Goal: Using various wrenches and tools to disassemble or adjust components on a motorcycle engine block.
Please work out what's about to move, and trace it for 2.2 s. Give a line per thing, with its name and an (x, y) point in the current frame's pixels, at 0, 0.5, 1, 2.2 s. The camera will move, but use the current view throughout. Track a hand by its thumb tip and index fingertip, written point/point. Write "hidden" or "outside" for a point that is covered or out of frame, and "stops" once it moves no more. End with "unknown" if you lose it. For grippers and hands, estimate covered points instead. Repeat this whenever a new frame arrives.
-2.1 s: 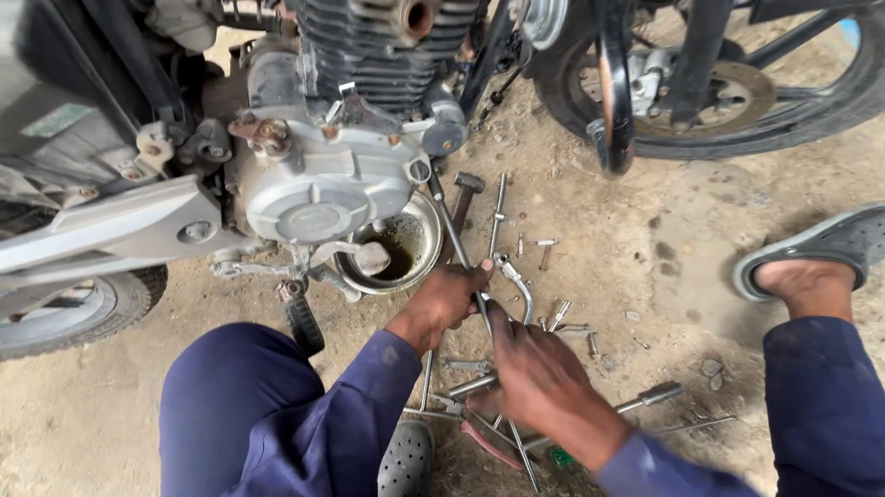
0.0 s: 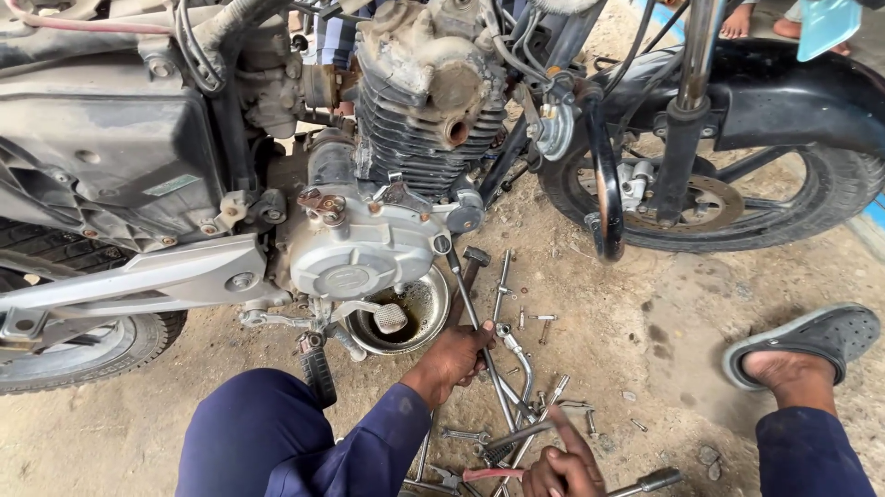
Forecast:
left hand: (491, 321)/(493, 351) (481, 304)/(490, 332) (475, 295)/(488, 320) (440, 259)/(452, 257)

